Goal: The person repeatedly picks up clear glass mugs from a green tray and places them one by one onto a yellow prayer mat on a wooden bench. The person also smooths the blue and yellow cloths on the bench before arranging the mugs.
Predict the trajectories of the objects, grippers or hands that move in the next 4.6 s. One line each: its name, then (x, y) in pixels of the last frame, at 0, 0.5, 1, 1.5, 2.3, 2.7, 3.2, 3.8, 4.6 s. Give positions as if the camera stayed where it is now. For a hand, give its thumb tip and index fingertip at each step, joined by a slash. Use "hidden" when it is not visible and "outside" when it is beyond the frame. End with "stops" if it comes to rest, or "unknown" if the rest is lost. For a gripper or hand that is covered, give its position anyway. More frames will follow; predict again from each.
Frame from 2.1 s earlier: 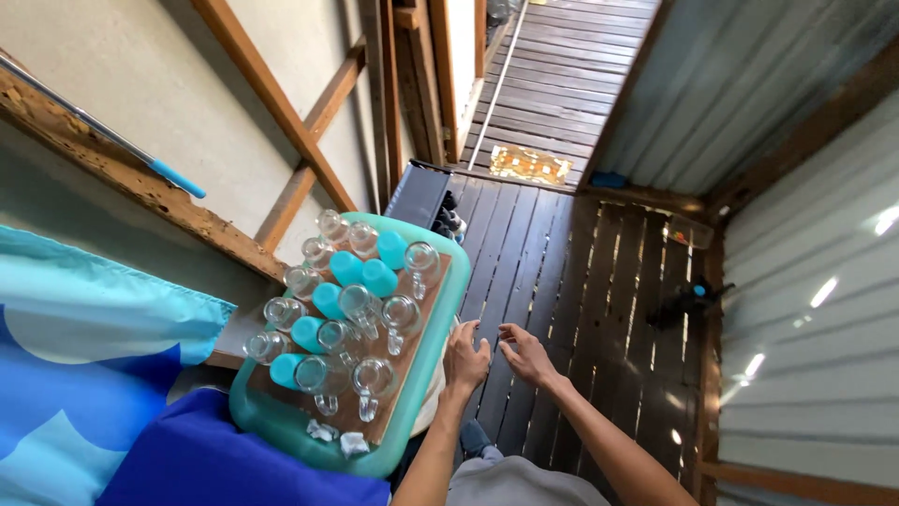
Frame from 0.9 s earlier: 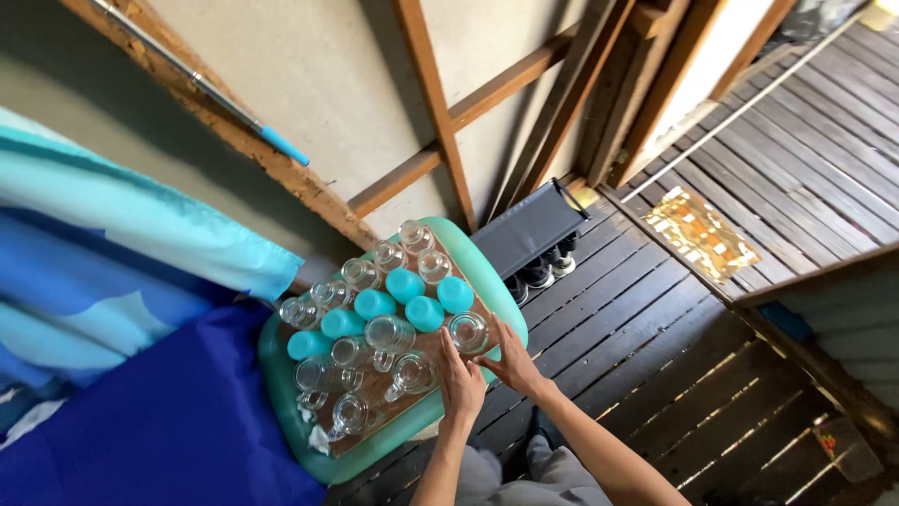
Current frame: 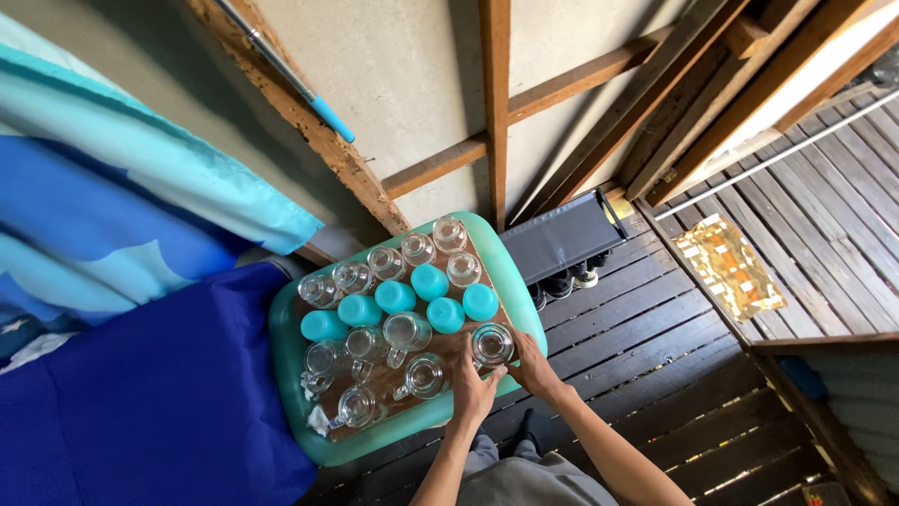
clear glass mug with handle: (492, 344) (477, 352) (443, 387) (349, 484) outside outside outside outside outside
left hand: (507, 368)/(468, 333) (492, 374)/(452, 345) (457, 414)/(409, 390) outside outside outside outside outside outside
right hand: (502, 370)/(505, 324) (487, 374)/(484, 331) (458, 412)/(448, 363) (373, 505)/(349, 460) outside outside outside outside outside

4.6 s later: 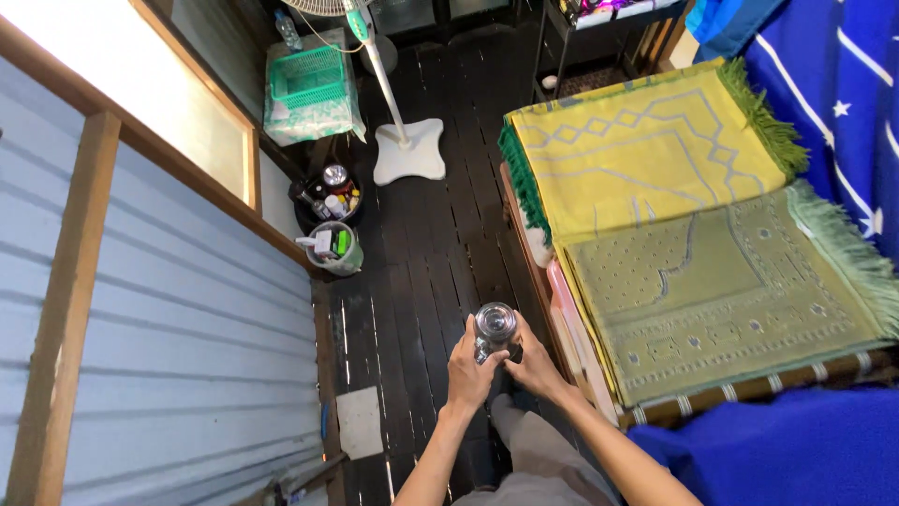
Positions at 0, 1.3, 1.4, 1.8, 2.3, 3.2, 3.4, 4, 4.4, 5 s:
clear glass mug with handle: (494, 325) (536, 132) (541, 125) (566, 112) (601, 79) (679, 66) (690, 58) (704, 49) stops
left hand: (505, 353)/(470, 315) (522, 159)/(522, 136) (527, 150)/(525, 126) (548, 137)/(554, 118) (575, 108)/(591, 83) (650, 81)/(674, 52) (661, 73)/(685, 49) (672, 74)/(695, 45) (676, 70)/(697, 44) (677, 68)/(694, 43)
right hand: (503, 359)/(511, 310) (520, 171)/(551, 151) (525, 163)/(556, 145) (546, 151)/(582, 132) (579, 119)/(617, 112) (642, 128)/(671, 117) (652, 121)/(683, 107) (673, 102)/(701, 95) (676, 101)/(708, 95) (671, 103)/(703, 110)

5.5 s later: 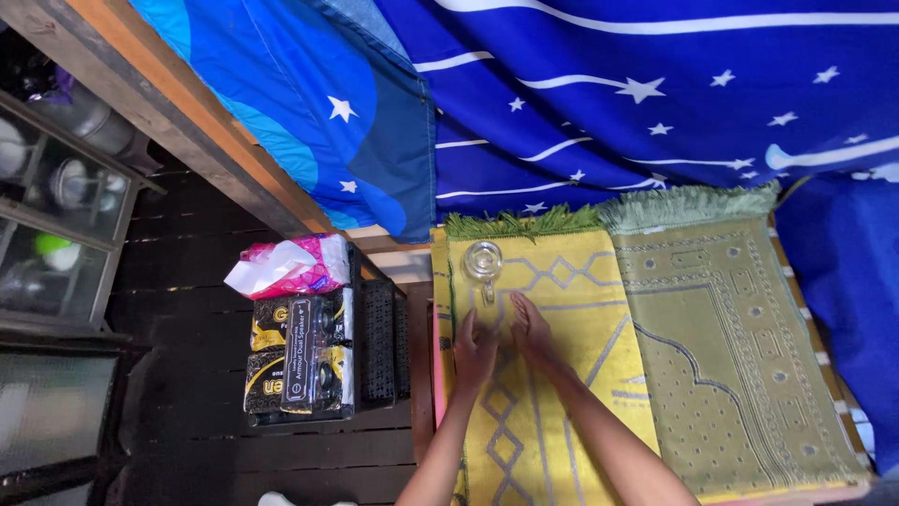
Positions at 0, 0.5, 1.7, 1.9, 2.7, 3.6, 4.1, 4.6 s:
left hand: (495, 334)/(475, 309) (560, 377)/(553, 348) outside outside outside outside outside outside
right hand: (514, 322)/(516, 294) (579, 372)/(584, 346) outside outside outside outside outside outside

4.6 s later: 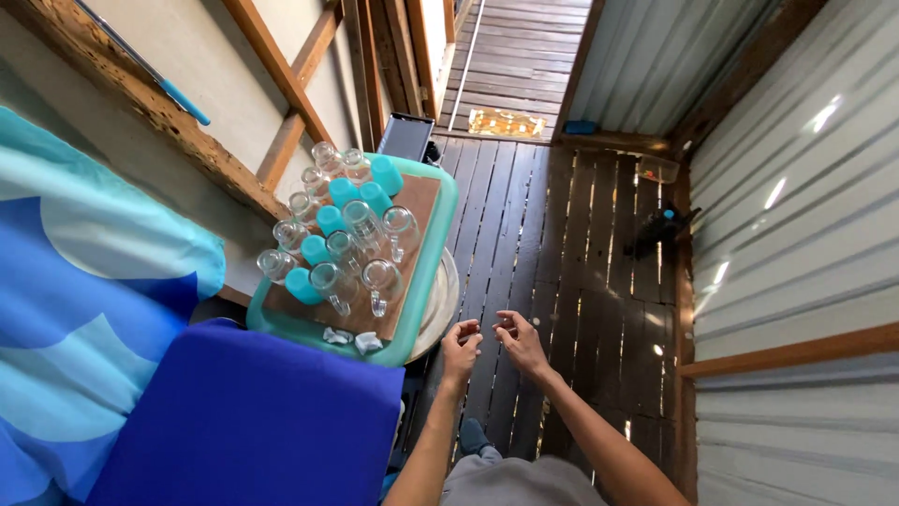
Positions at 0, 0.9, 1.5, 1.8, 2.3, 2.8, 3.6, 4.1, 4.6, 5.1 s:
clear glass mug with handle: (400, 229) (400, 229) (400, 229) (400, 229) (436, 224) (438, 223) (412, 271) (417, 322) (414, 416) outside
left hand: (479, 335)/(477, 323) (429, 227)/(396, 223) (436, 222)/(406, 213) (437, 220)/(407, 212) (441, 213)/(404, 202) (443, 214)/(407, 203) (416, 252)/(378, 249) (425, 305)/(383, 310) (423, 400)/(385, 428) outside
right hand: (500, 328)/(498, 314) (451, 221)/(446, 215) (436, 212)/(432, 195) (435, 212)/(433, 193) (439, 209)/(429, 180) (442, 211)/(431, 180) (416, 253)/(395, 226) (426, 304)/(398, 284) (425, 396)/(384, 385) outside

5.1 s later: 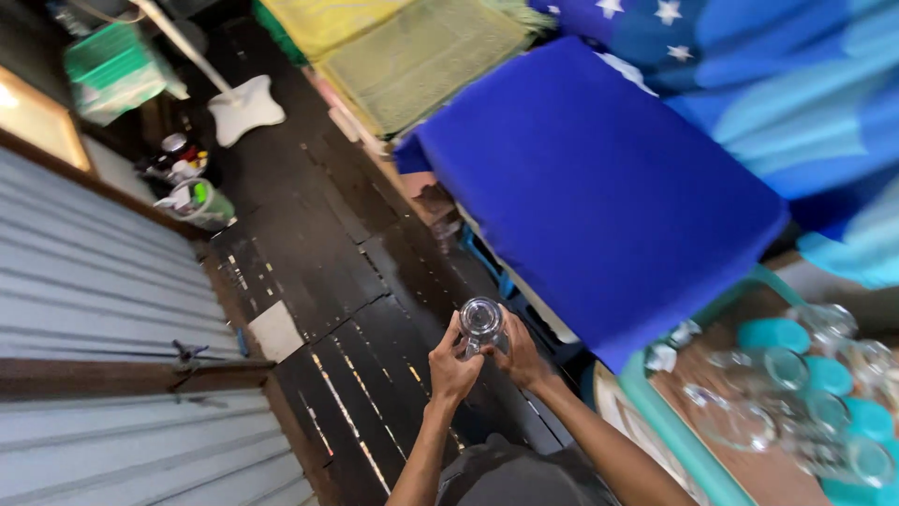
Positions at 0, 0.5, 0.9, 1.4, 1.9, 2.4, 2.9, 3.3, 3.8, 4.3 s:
clear glass mug with handle: (480, 320) (406, 264) (367, 213) (328, 171) (280, 133) (250, 100) (243, 51) (254, 21) outside outside
left hand: (481, 347)/(455, 307) (405, 287)/(376, 257) (371, 228)/(340, 211) (333, 177)/(299, 169) (276, 135)/(248, 127) (240, 100)/(217, 92) (227, 43)/(206, 33) (233, 8)/outside outside outside
right hand: (482, 348)/(500, 304) (404, 290)/(420, 246) (374, 233)/(376, 193) (340, 186)/(332, 150) (289, 147)/(281, 115) (253, 113)/(250, 81) (243, 62)/(247, 33) (251, 31)/(258, 13) outside outside

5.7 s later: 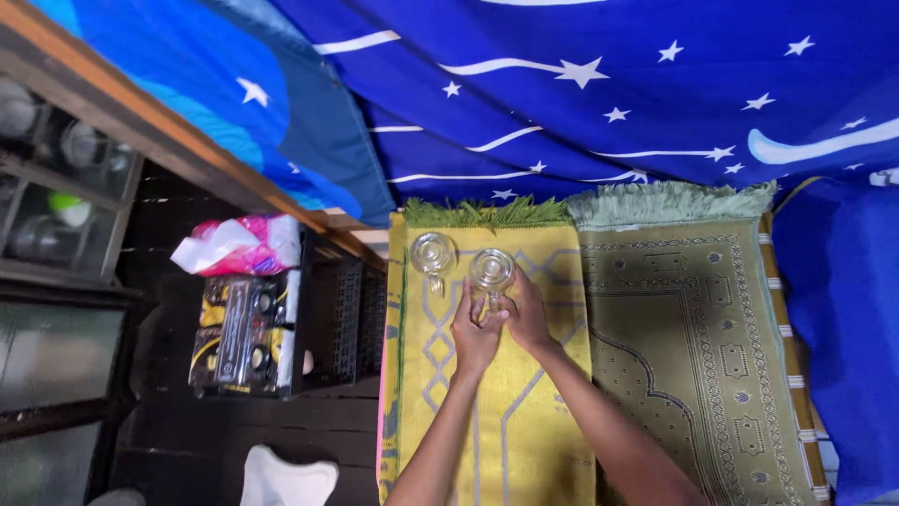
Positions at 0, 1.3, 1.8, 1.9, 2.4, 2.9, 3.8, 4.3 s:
clear glass mug with handle: (492, 271) (487, 252) (484, 259) (484, 259) (484, 259) (484, 259) hidden hidden
left hand: (506, 313)/(465, 280) (501, 290)/(461, 255) (502, 304)/(458, 266) (500, 316)/(462, 278) (518, 377)/(508, 343) (606, 423)/(614, 398) outside outside
right hand: (501, 297)/(515, 265) (496, 278)/(511, 247) (500, 293)/(511, 264) (505, 302)/(513, 272) (538, 359)/(544, 335) (631, 424)/(647, 400) outside outside

